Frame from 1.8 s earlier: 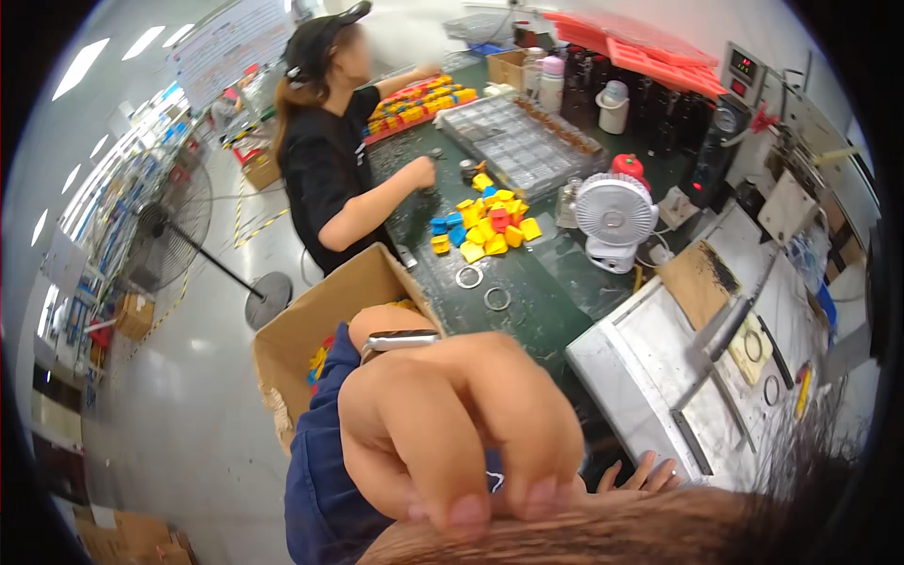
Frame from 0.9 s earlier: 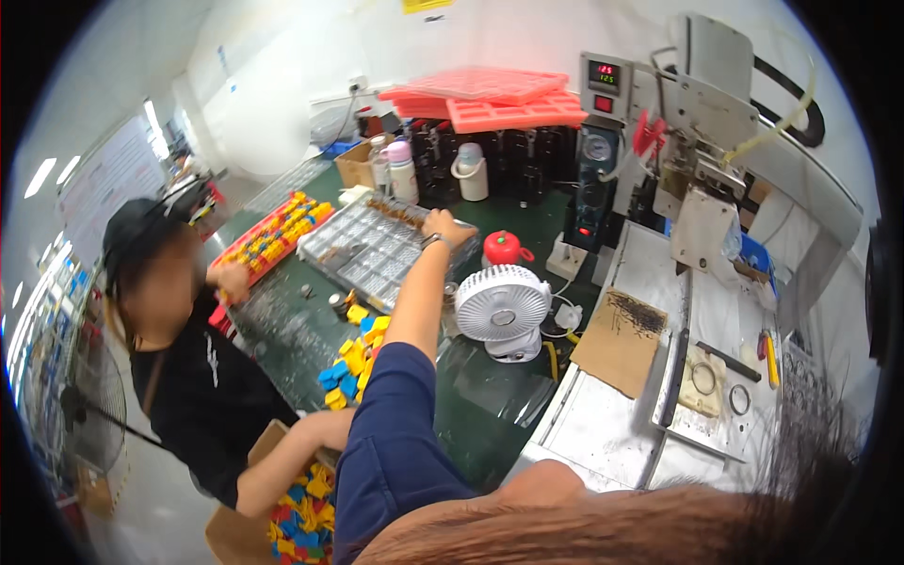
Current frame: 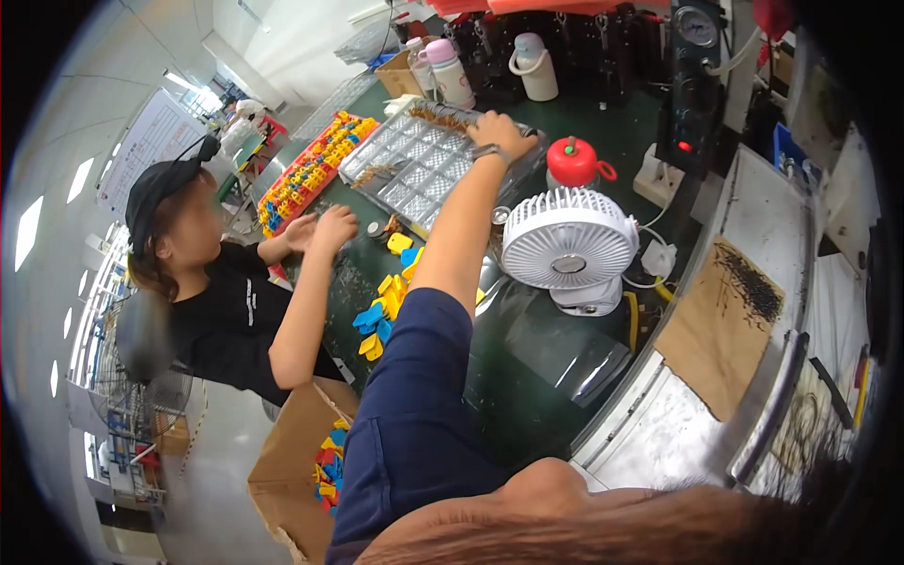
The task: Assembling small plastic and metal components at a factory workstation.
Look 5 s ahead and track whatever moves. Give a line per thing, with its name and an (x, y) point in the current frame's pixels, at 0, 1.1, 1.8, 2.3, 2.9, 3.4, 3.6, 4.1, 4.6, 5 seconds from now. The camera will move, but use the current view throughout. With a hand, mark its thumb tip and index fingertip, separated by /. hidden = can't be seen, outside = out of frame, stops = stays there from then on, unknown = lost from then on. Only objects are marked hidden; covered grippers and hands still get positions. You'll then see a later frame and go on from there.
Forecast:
stack of black round modules with gold flex cables: hidden (513, 132) (494, 119) (401, 113) (446, 315) (477, 330) (488, 335) (513, 346) (503, 351) (510, 342)
left hand: (535, 141)/(503, 128) (535, 140)/(498, 130) (506, 120)/(491, 123) (379, 107)/(393, 104) (440, 329)/(446, 331) (499, 391)/(485, 359) (497, 382)/(487, 348) (505, 402)/(511, 358) (499, 394)/(511, 331) (521, 397)/(523, 329)
right hand: (630, 557)/(640, 541) (621, 556)/(634, 540) (621, 548)/(637, 537) (626, 538)/(648, 528) (633, 546)/(659, 549) stops

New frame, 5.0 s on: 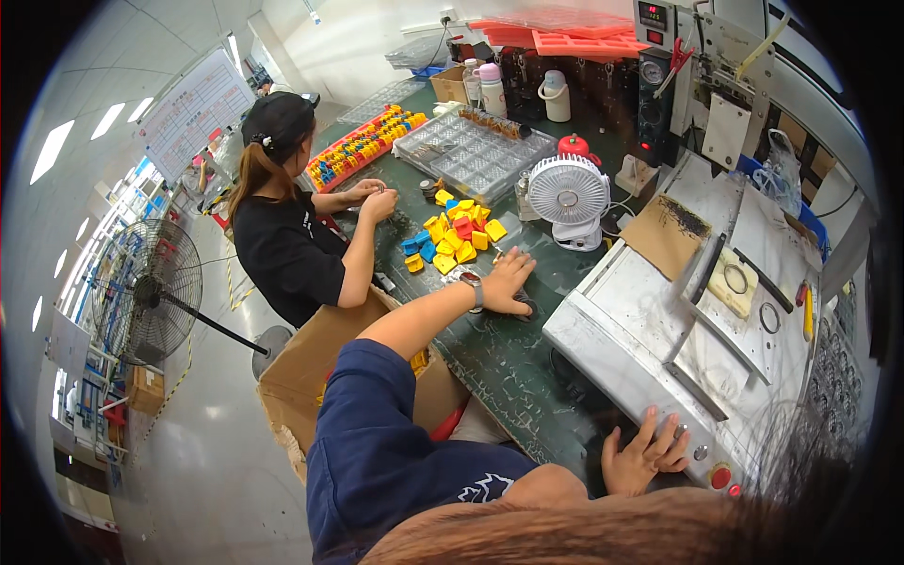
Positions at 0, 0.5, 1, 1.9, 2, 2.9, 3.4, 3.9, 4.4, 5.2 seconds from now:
black round module with flex cable: hidden hidden hidden (495, 329) (496, 329) (514, 319) (512, 324) (516, 327) (521, 311) (512, 318)
left hand: (525, 313)/(531, 262) (508, 322)/(504, 297) (490, 342)/(492, 335) (488, 326)/(484, 321) (489, 326)/(484, 322) (447, 307)/(439, 300) (504, 315)/(503, 304) (517, 317)/(512, 307) (514, 304)/(507, 300) (500, 324)/(495, 317)
right hand: (624, 432)/(653, 410) (510, 394)/(516, 350) (514, 325)/(535, 293) (489, 339)/(500, 314) (488, 340)/(500, 315) (505, 332)/(521, 311) (513, 342)/(528, 324) (514, 342)/(529, 325) (519, 337)/(540, 306) (503, 329)/(514, 310)

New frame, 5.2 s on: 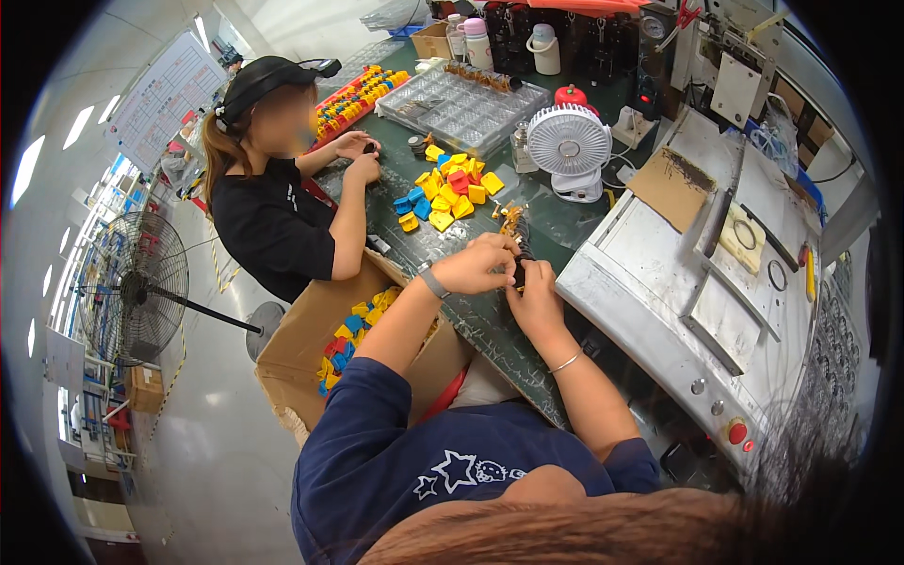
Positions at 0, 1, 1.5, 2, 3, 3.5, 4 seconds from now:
left hand: (507, 280)/(501, 273) (441, 257)/(438, 256) (500, 254)/(512, 235) (504, 258)/(508, 242) (513, 263)/(510, 250) (515, 265)/(518, 254) (509, 265)/(506, 258)
right hand: (509, 286)/(520, 265) (517, 297)/(537, 285) (504, 278)/(521, 264) (516, 278)/(518, 270) (515, 284)/(531, 250) stops

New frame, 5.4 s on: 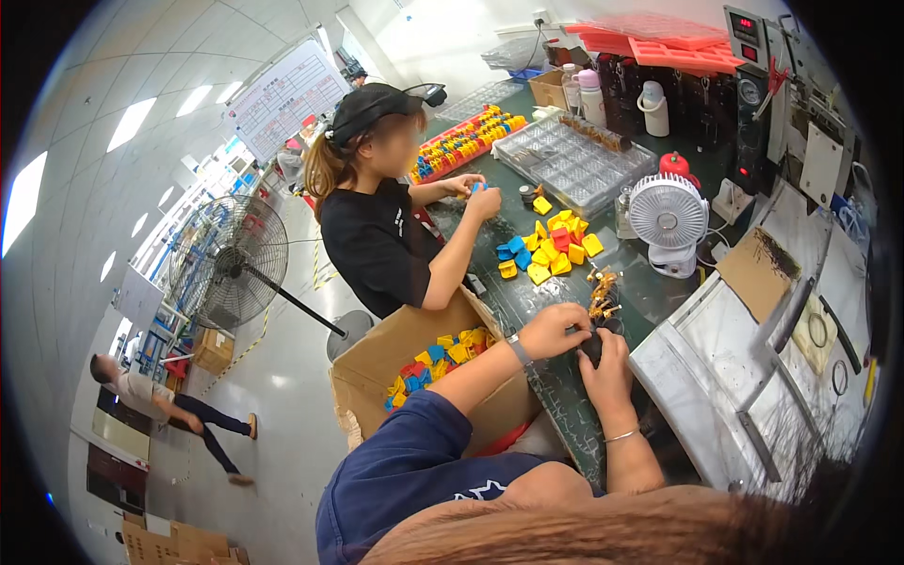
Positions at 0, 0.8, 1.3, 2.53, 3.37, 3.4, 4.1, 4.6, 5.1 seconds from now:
black round module with flex cable: (592, 346) (595, 344) (597, 353) (605, 333) (614, 333) (614, 334) (599, 331) (598, 337) (598, 341)
left hand: (584, 336)/(581, 331) (578, 324)/(575, 320) (538, 314)/(532, 312) (537, 314)/(531, 306) (607, 326)/(602, 315) (606, 325)/(602, 314) (596, 321)/(603, 310) (597, 332)/(597, 324) (557, 300)/(554, 298)
right hand: (582, 356)/(599, 331) (585, 354)/(602, 332) (586, 359)/(609, 341) (595, 349)/(617, 320) (594, 347)/(605, 326) (592, 348)/(604, 325) (586, 343)/(610, 322) (588, 349)/(606, 326) (588, 350)/(609, 330)

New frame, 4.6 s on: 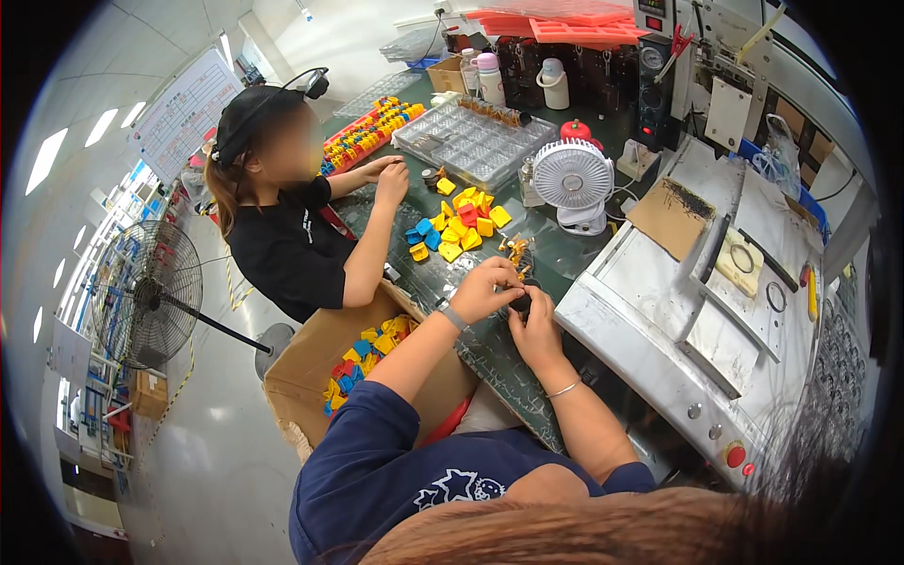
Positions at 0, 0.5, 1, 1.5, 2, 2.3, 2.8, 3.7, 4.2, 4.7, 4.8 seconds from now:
black round module with flex cable: (520, 299) (520, 304) (518, 304) (526, 318) (527, 313) (523, 315) (518, 319) (521, 302) (517, 303) (508, 305) (506, 304)
left hand: (518, 295)/(517, 287) (473, 272)/(469, 270) (457, 297)/(453, 294) (462, 299)/(454, 291) (465, 298)/(453, 280) (542, 316)/(538, 292) (537, 292)/(535, 288) (530, 274)/(540, 293) (526, 276)/(533, 292) (523, 269)/(529, 288) (520, 270)/(527, 287)
right hand: (512, 313)/(526, 288) (513, 314)/(529, 291) (509, 316)/(527, 293) (518, 330)/(535, 307) (515, 327)/(535, 308) (518, 325)/(532, 310) (516, 323)/(528, 312) (505, 320)/(531, 286) (506, 320)/(528, 283) (503, 322)/(513, 286) (501, 325)/(510, 288)

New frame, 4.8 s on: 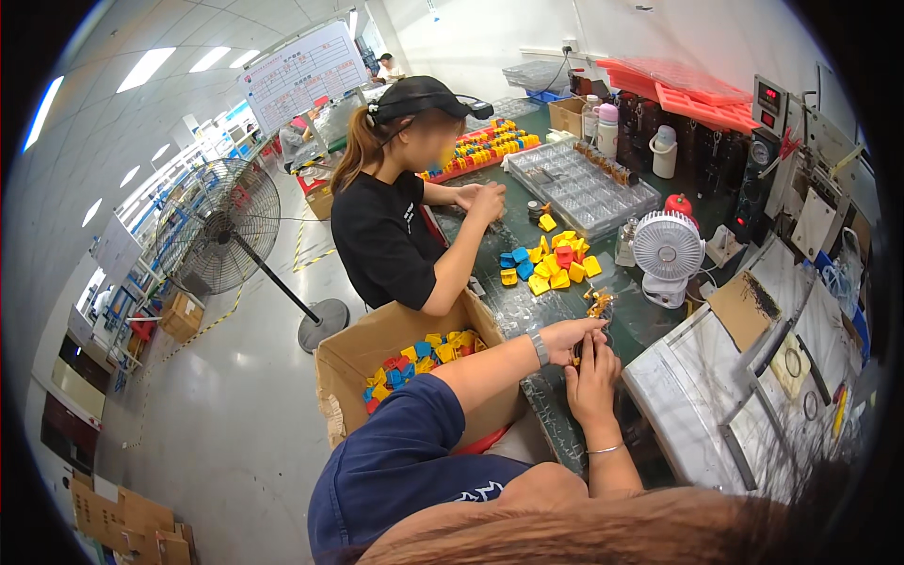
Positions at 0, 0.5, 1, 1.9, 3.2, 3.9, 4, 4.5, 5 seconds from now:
black round module with flex cable: (579, 350) (590, 353) (591, 355) (600, 358) (598, 356) (580, 368) (581, 369) (602, 353) (594, 355)
left hand: (600, 323)/(601, 341) (609, 336)/(615, 349) (607, 340)/(609, 345) (591, 360)/(615, 327) (604, 372)/(611, 355) (611, 348)/(605, 349) (612, 351)/(604, 351) (607, 321)/(615, 323) (600, 336)/(597, 361)
right hand: (569, 368)/(589, 336) (585, 362)/(603, 340) (584, 362)/(604, 340) (610, 351)/(598, 341) (608, 351)/(590, 354) (588, 358)/(593, 346) (594, 355)/(592, 345) stops

